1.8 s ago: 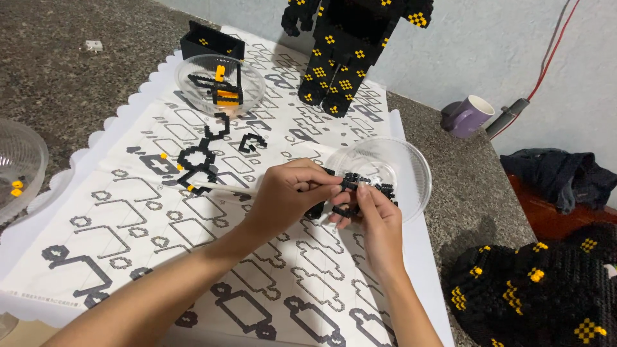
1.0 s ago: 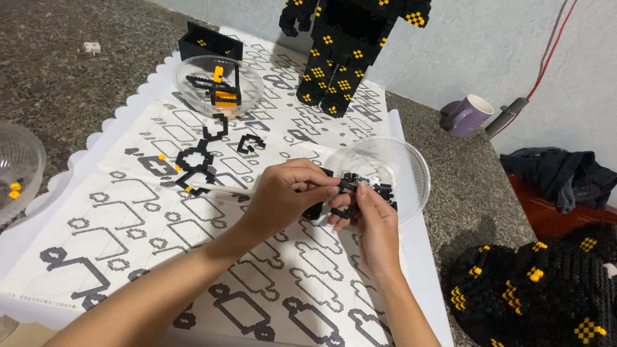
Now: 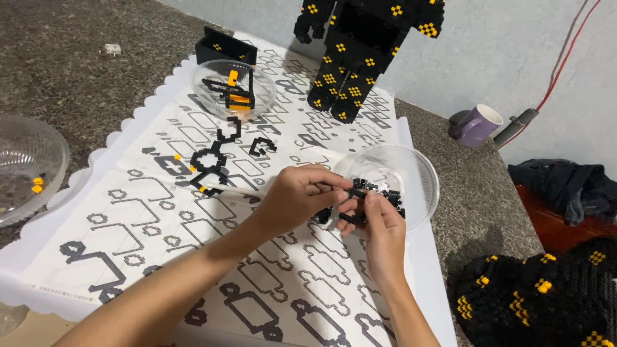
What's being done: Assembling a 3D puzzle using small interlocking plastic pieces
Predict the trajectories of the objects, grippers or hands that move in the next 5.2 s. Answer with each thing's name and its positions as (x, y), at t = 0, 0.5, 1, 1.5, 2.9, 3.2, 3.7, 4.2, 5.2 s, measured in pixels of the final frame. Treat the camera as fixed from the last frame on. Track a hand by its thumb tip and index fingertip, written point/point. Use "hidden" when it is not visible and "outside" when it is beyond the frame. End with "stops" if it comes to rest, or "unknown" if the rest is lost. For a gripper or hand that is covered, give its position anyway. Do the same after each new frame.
black brick frame piece: (355, 205) (353, 205) (341, 221) (306, 243) (310, 250) (313, 248) (308, 251) (314, 245) (345, 198)
small white plastic hammer: (241, 192) (241, 192) (263, 196) (282, 199) (302, 229) (295, 235) (301, 227) (276, 192) (238, 201)
left hand: (341, 195)/(349, 182) (342, 192)/(348, 180) (330, 210)/(337, 197) (277, 200)/(274, 200) (292, 230)/(295, 234) (289, 242)/(289, 244) (298, 228)/(296, 231) (269, 193)/(275, 188) (336, 191)/(337, 177)
right hand: (373, 194)/(351, 199) (369, 192)/(351, 199) (352, 204)/(337, 219) (300, 248)/(298, 223) (308, 266)/(303, 228) (308, 268)/(302, 228) (305, 266)/(303, 229) (307, 270)/(305, 225) (359, 204)/(362, 189)

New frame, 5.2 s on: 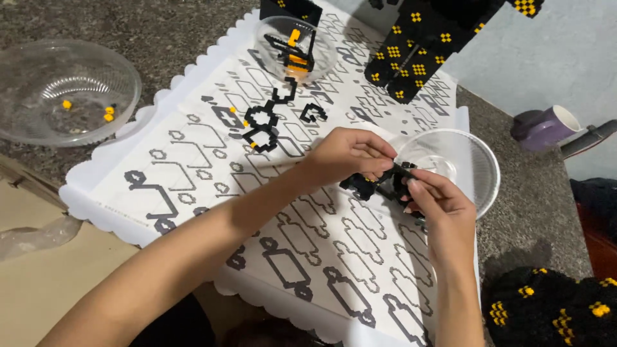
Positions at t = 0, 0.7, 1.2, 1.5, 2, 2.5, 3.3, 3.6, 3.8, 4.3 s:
black brick frame piece: (397, 177) (404, 177) (409, 175) (409, 175) (400, 155) (402, 164) stops
left hand: (391, 168)/(392, 155) (390, 174)/(391, 160) (396, 169)/(397, 163) (394, 167)/(397, 162) (392, 143)/(390, 141) (388, 151)/(386, 150) (388, 150)/(386, 148) (390, 150)/(387, 148) stops
right hand: (410, 186)/(416, 172) (423, 181)/(423, 172) (426, 180)/(428, 171) (425, 179)/(427, 169) (447, 174)/(453, 166) (419, 189)/(420, 170) (429, 201)/(420, 179) (425, 197)/(425, 172) (428, 198)/(427, 172) (420, 198)/(422, 177)

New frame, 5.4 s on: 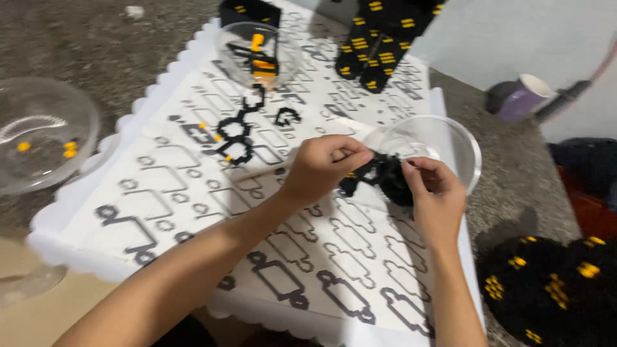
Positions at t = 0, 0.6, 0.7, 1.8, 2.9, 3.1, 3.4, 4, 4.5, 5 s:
black brick frame piece: (384, 165) (379, 163) (381, 162) (381, 181) (374, 186) (374, 186) (382, 185) stops
left hand: (365, 154)/(363, 152) (366, 155)/(367, 151) (366, 157)/(367, 154) (380, 172)/(377, 170) (380, 181)/(380, 164) (380, 177)/(381, 160) (372, 162)/(374, 153) (372, 167)/(378, 158) (369, 172)/(374, 160) (376, 171)/(378, 160)
right hand: (405, 165)/(409, 161) (404, 176)/(408, 158) (394, 182)/(391, 157) (412, 171)/(387, 160) (390, 181)/(379, 166) (392, 183)/(381, 169) (397, 176)/(386, 161) (389, 179)/(381, 162) (389, 180)/(381, 167) (391, 179)/(386, 167)

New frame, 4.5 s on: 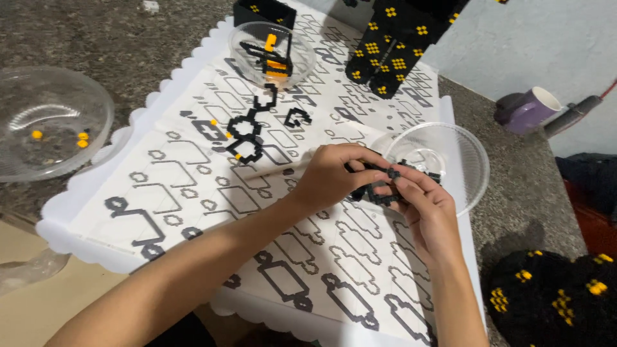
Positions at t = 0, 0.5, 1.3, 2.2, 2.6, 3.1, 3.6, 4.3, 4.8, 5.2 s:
black brick frame piece: (385, 188) (388, 187) (389, 186) (390, 184) (389, 185) (388, 185) (388, 186) (382, 188) (346, 226) (346, 228)
small white plastic hammer: (280, 169) (280, 169) (280, 169) (280, 169) (280, 169) (280, 169) (280, 169) (280, 169) (309, 167) (340, 200)
left hand: (380, 176)/(386, 164) (387, 175)/(390, 164) (390, 176)/(389, 160) (390, 175)/(390, 163) (386, 174)/(386, 161) (387, 176)/(388, 165) (387, 176)/(386, 165) (382, 177)/(382, 170) (310, 171)/(306, 157) (332, 197)/(329, 202)
right hand: (399, 185)/(391, 171) (401, 184)/(396, 172) (401, 183)/(396, 172) (400, 184)/(395, 171) (400, 183)/(395, 170) (402, 182)/(396, 171) (401, 183)/(394, 170) (396, 186)/(394, 171) (353, 218)/(349, 202) (350, 238)/(345, 204)

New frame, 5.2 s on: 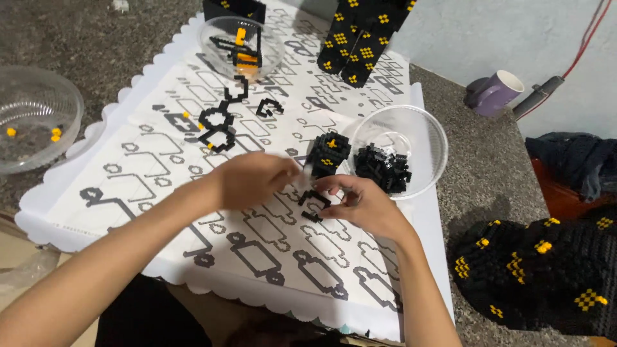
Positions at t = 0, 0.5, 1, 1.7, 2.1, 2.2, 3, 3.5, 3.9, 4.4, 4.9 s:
black brick frame piece: (312, 205) (313, 207) (312, 206) (314, 205) (312, 206) (314, 206) (310, 205) (355, 167) (364, 166) stops
small white plastic hammer: (302, 177) (307, 178) (306, 170) (301, 188) (300, 185) (302, 164) (285, 148) (266, 149) (251, 150) stops
left hand: (296, 176)/(296, 182) (296, 179)/(300, 187) (293, 166)/(300, 182) (302, 175)/(298, 194) (306, 179)/(294, 196) (302, 164)/(296, 179) (280, 156)/(279, 156) (353, 157)/(355, 145) (354, 155)/(357, 149) (349, 156)/(353, 148) (348, 156)/(352, 150)
right hand: (315, 214)/(311, 184) (317, 214)/(313, 183) (320, 214)/(315, 184) (322, 213)/(316, 183) (321, 212)/(315, 183) (321, 215)/(315, 184) (317, 216)/(317, 179) (354, 171)/(361, 144) (355, 166)/(361, 142) stops

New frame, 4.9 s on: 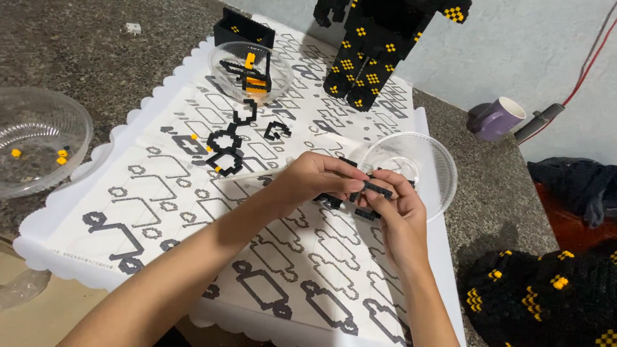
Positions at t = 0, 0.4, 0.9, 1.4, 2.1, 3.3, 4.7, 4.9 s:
black brick frame piece: (373, 197) (371, 198) (366, 196) (364, 188) (369, 182) (370, 183) (366, 173) (371, 174)
left hand: (360, 186)/(362, 179) (360, 186)/(362, 180) (359, 187)/(361, 176) (354, 178)/(363, 171) (356, 176)/(364, 165) (355, 171)/(359, 165) (352, 166)/(354, 152) (356, 167)/(358, 154)
right hand: (369, 194)/(373, 173) (367, 195)/(373, 172) (364, 195)/(370, 171) (363, 191)/(369, 169) (384, 183)/(381, 167) (390, 184)/(386, 167) (398, 178)/(397, 173) (394, 179)/(389, 172)

